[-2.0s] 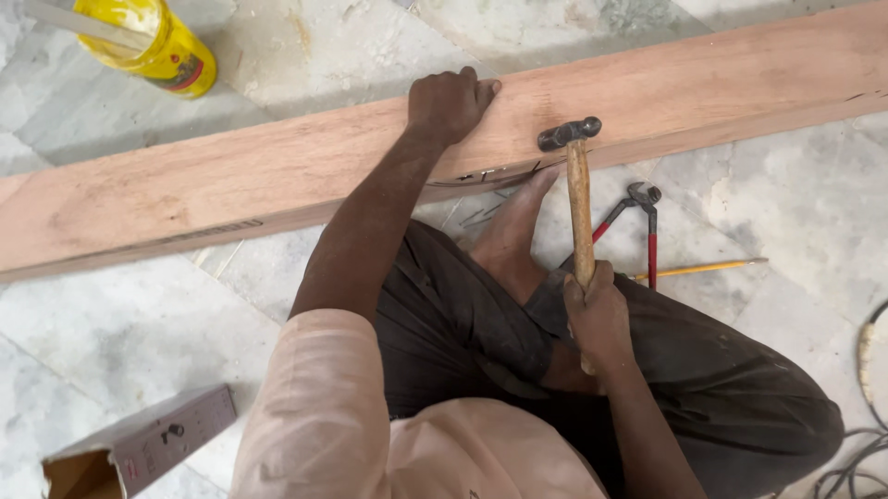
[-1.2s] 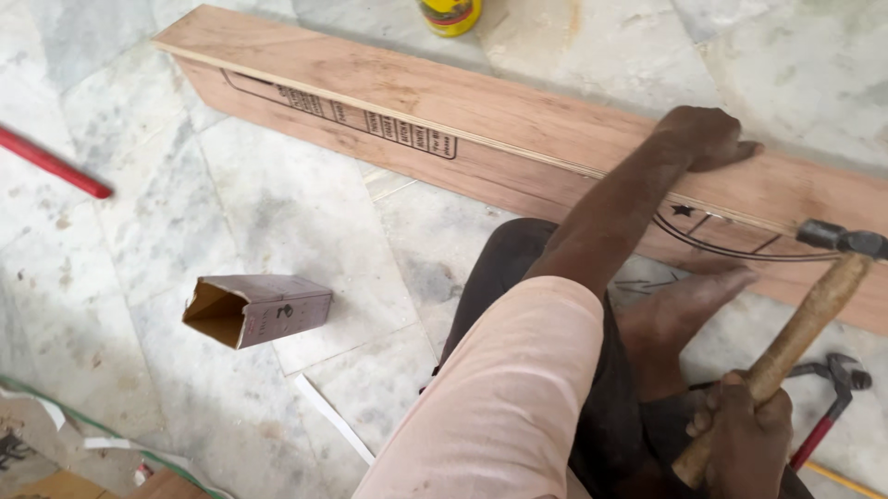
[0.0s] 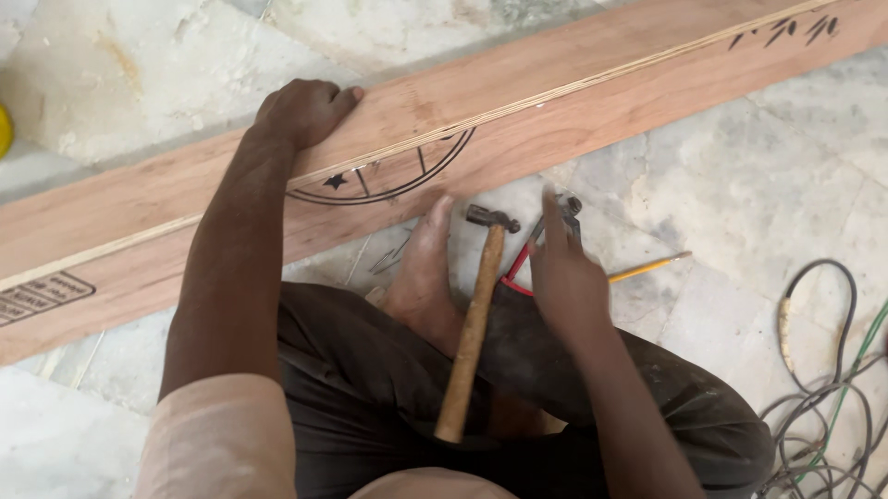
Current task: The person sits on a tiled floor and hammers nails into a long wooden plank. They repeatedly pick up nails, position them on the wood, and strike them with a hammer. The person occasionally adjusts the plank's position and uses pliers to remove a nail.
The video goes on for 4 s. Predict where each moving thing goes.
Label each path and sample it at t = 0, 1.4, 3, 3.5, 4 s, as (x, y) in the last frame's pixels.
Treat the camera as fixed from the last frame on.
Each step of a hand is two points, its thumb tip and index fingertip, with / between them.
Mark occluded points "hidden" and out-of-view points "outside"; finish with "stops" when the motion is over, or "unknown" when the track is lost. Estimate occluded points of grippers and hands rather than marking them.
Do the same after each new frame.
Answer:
long wooden plank assembly: (430, 132) (332, 137) (325, 179) (304, 172) (299, 173)
thin metal nail: hidden hidden (460, 88) (430, 141) (417, 152)
left hand: (358, 89)/(338, 116) (217, 95)/(189, 117) (310, 118)/(294, 81) (405, 133)/(406, 129) (416, 163)/(407, 160)
right hand: (535, 253)/(554, 211) (429, 223)/(429, 224) (456, 124)/(446, 96) (433, 140)/(435, 122) (421, 148)/(426, 139)

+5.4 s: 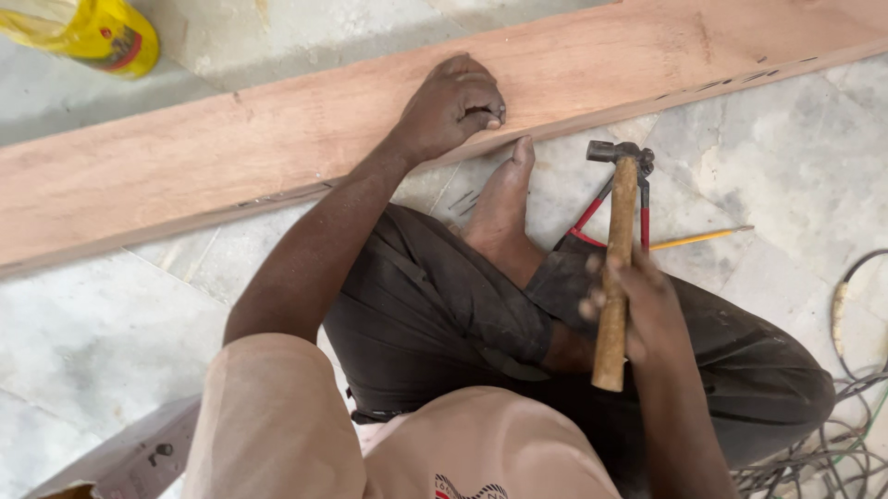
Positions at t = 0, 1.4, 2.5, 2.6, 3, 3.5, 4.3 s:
long wooden plank assembly: (395, 118) (373, 129) (375, 133) (375, 131) (418, 128) (432, 123) (453, 142)
wooden-handled ball-peen hammer: (617, 256) (545, 216) (580, 29) (546, 26) (542, 22) (555, 6) (678, 111)
thin metal nail: (501, 112) (489, 128) (494, 136) stops
left hand: (500, 125)/(494, 120) (493, 140)/(487, 134) (450, 104)/(459, 71) (452, 98)/(451, 62) (475, 79)/(438, 76) (495, 83)/(491, 105) (496, 92)/(501, 116)
right hand: (611, 268)/(608, 250) (576, 285)/(604, 261) (563, 111)/(589, 76) (550, 115)/(578, 75) (550, 124)/(577, 83) (556, 128)/(586, 79) (664, 245)/(684, 234)

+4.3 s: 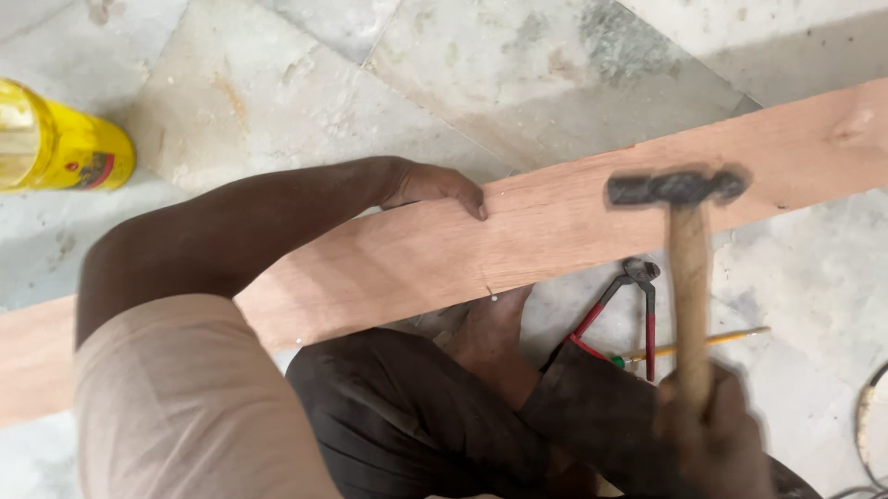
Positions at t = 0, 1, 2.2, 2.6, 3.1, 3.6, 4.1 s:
long wooden plank assembly: (437, 249) (414, 226) (372, 234) (362, 229) stops
wooden-handled ball-peen hammer: (690, 305) (598, 360) (573, 335) (706, 358) (743, 354) (854, 429) (859, 448)
left hand: (483, 215)/(488, 224) (479, 192)/(482, 180) (459, 156)/(439, 170) stops
right hand: (665, 389)/(685, 372) (578, 425)/(604, 417) (564, 423)/(595, 405) (625, 464)/(674, 448) (651, 454)/(702, 442) (625, 432)/(663, 419) (662, 449)/(681, 437)

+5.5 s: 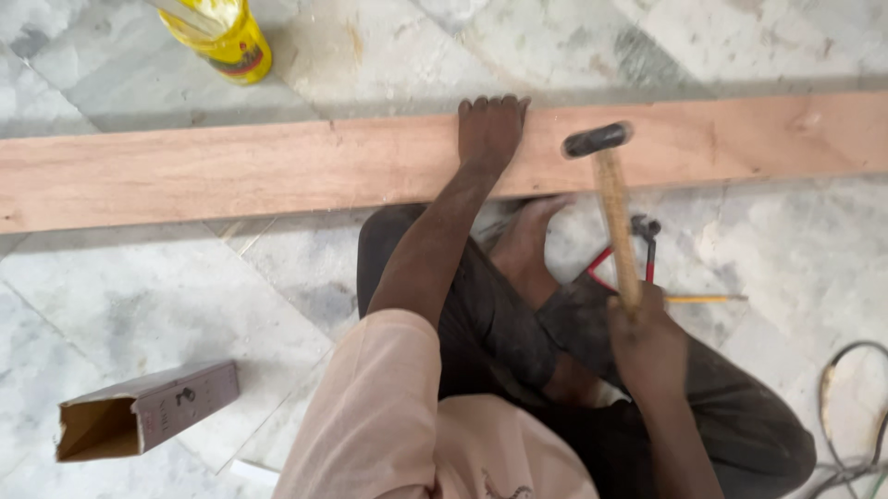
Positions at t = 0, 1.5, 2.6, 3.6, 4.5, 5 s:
long wooden plank assembly: (437, 159) (442, 162) (500, 154) (484, 153) (521, 146) (487, 142)
wooden-handled ball-peen hammer: (619, 233) (586, 261) (679, 305) (638, 261) stops
left hand: (529, 100)/(512, 113) (525, 102)/(508, 116) (513, 97)/(496, 110) (404, 86)/(381, 104) (400, 82)/(376, 100) (396, 83)/(374, 102)
right hand: (615, 301)/(636, 295) (585, 307)/(604, 308) (643, 332)/(641, 333) (510, 236)/(509, 235) (502, 233)/(502, 235) (498, 236)/(500, 238)

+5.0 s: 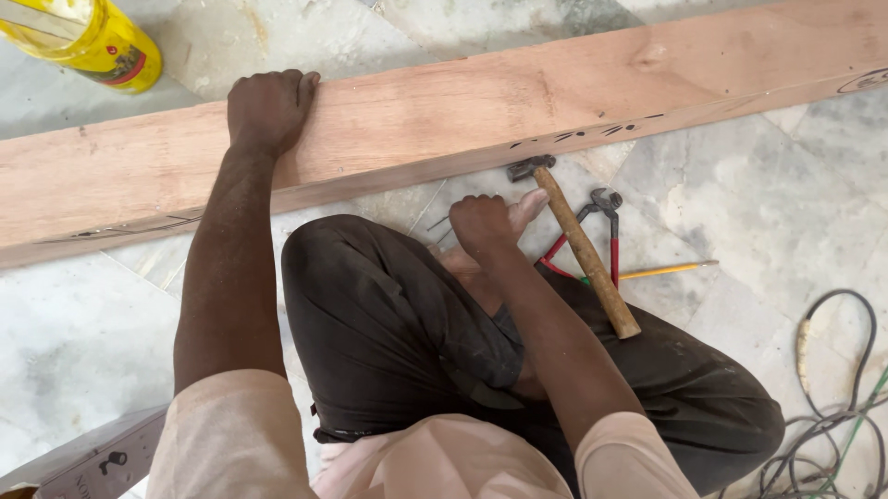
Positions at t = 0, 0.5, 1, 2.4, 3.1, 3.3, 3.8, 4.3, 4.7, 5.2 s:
long wooden plank assembly: (430, 122) (448, 132) (457, 126) (461, 125) (488, 114) (483, 116) (469, 123) (467, 119) (444, 119) (421, 126)
red-handled pincers: (594, 231) (594, 231) (594, 231) (594, 231) (594, 231) (605, 203) (591, 219) (861, 261) (731, 281) (634, 214)
thin metal nail: hidden hidden (437, 219) hidden (592, 192) (582, 187) (557, 175) stops
left hand: (311, 75)/(296, 100) (309, 71)/(292, 95) (311, 71)/(291, 95) (488, 87)/(460, 70) (501, 87)/(452, 73) (488, 91)/(439, 80) (466, 110)/(413, 102) (461, 99)/(412, 102) (456, 77)/(413, 85) (438, 61)/(408, 83)
right hand: (463, 221)/(466, 222) (465, 222)/(463, 222) (431, 227)/(429, 219) (545, 132)/(539, 145) (582, 195)/(577, 192) (577, 201)/(576, 191) (610, 219)/(631, 211) (875, 288)/(853, 277) (746, 277)/(727, 269) (600, 228)/(622, 217)

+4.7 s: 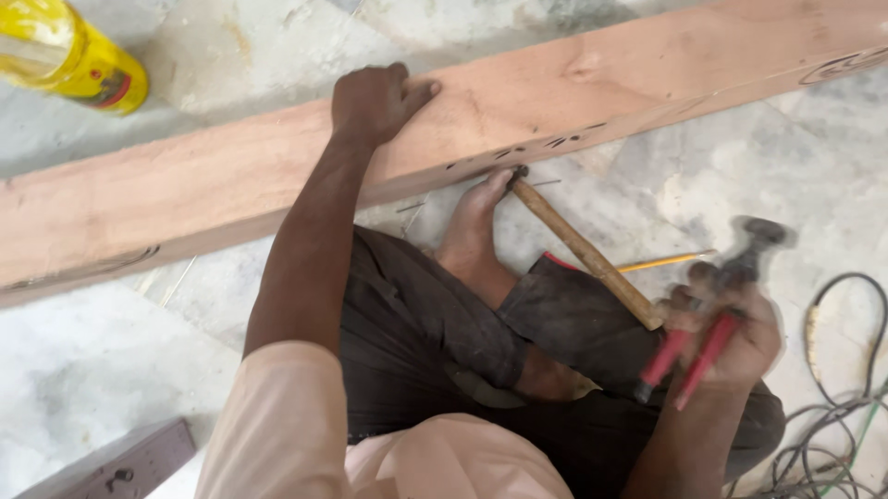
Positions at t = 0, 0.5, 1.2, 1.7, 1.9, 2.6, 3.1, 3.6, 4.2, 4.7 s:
long wooden plank assembly: (430, 132) (408, 137) (402, 138) (403, 141) (403, 145) (323, 167) (301, 165) (311, 157) (322, 163) (348, 147)
red-handled pincers: (721, 305) (627, 224) (598, 221) (598, 221) (598, 221) (598, 221) (598, 221) (598, 221) (598, 221) hidden
thin metal nail: (545, 183) (545, 183) (545, 183) (527, 171) (519, 166) (489, 146) (414, 145) (413, 153) (411, 151) (449, 139)
left hand: (440, 89)/(398, 97) (422, 71)/(393, 94) (413, 66)/(391, 93) (410, 70)/(388, 94) (409, 74)/(387, 99) (422, 105)/(408, 90) (409, 152)/(410, 144) (422, 166)/(405, 164) (417, 160)/(408, 161) (450, 149)/(449, 145)
right hand: (742, 292)/(721, 284) (596, 234)/(618, 222) (562, 205)/(557, 185) (550, 195)/(554, 195) (563, 189)/(565, 184) (480, 157)/(488, 134) (427, 146)/(430, 133) (427, 154)/(430, 144) (415, 88)/(431, 86) (459, 68)/(475, 67)

